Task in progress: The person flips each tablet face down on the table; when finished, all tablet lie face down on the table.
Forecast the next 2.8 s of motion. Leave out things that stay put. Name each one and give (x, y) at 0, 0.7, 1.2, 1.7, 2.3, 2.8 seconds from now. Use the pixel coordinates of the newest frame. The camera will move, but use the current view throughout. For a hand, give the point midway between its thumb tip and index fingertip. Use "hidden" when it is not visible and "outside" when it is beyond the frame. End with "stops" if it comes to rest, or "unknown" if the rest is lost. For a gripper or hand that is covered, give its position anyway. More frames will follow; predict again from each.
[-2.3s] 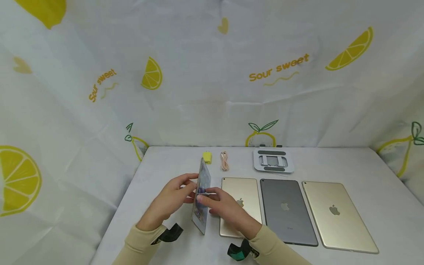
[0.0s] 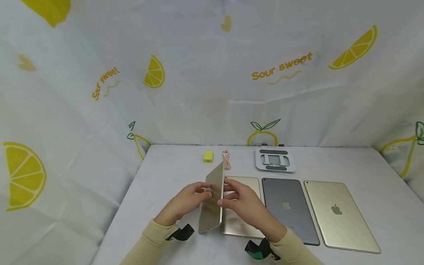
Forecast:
gold tablet with Apple logo: (212, 198) (209, 200) (203, 201) stops
left hand: (217, 191) (209, 190) (203, 187) (199, 186) stops
right hand: (224, 191) (227, 197) (224, 199) (220, 204) (216, 207) (212, 210)

